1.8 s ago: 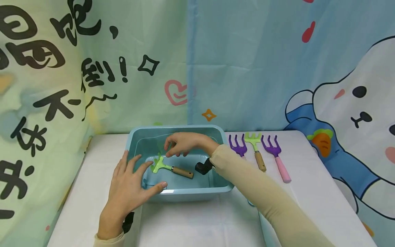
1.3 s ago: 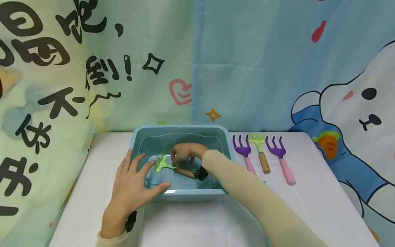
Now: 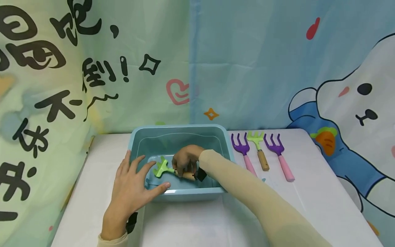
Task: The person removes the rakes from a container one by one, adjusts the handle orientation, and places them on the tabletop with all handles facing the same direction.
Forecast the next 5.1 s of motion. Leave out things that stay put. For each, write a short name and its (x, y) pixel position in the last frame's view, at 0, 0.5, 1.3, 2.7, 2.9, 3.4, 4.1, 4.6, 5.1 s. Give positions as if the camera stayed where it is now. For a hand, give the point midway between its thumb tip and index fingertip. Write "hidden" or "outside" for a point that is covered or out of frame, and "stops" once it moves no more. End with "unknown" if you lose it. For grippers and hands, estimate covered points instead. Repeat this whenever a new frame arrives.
green rake with wooden handle: (173, 171) (176, 155) (223, 146) (286, 197) (286, 197) (285, 198) (275, 195) stops
right hand: (191, 171) (193, 158) (235, 148) (289, 193) (288, 193) (287, 192) (277, 161) (230, 143) (186, 146)

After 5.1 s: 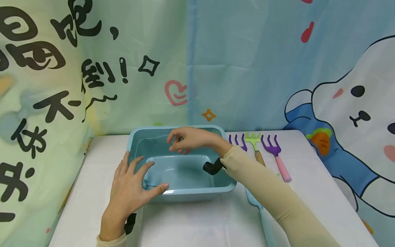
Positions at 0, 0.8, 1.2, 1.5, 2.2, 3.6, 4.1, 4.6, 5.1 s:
light blue plastic rake: (152, 185) (152, 185) (152, 185) (152, 185) (167, 188) (197, 144) (236, 148) (277, 171) (299, 198)
right hand: (184, 146) (183, 172) (188, 185) (189, 187) (192, 185) (214, 147) (249, 152) (285, 173) (304, 196)

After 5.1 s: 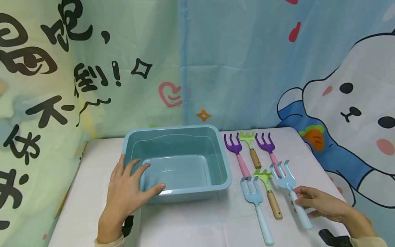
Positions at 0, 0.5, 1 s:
light blue plastic rake: (292, 193) (296, 206) hidden
right hand: (298, 192) (303, 204) unknown

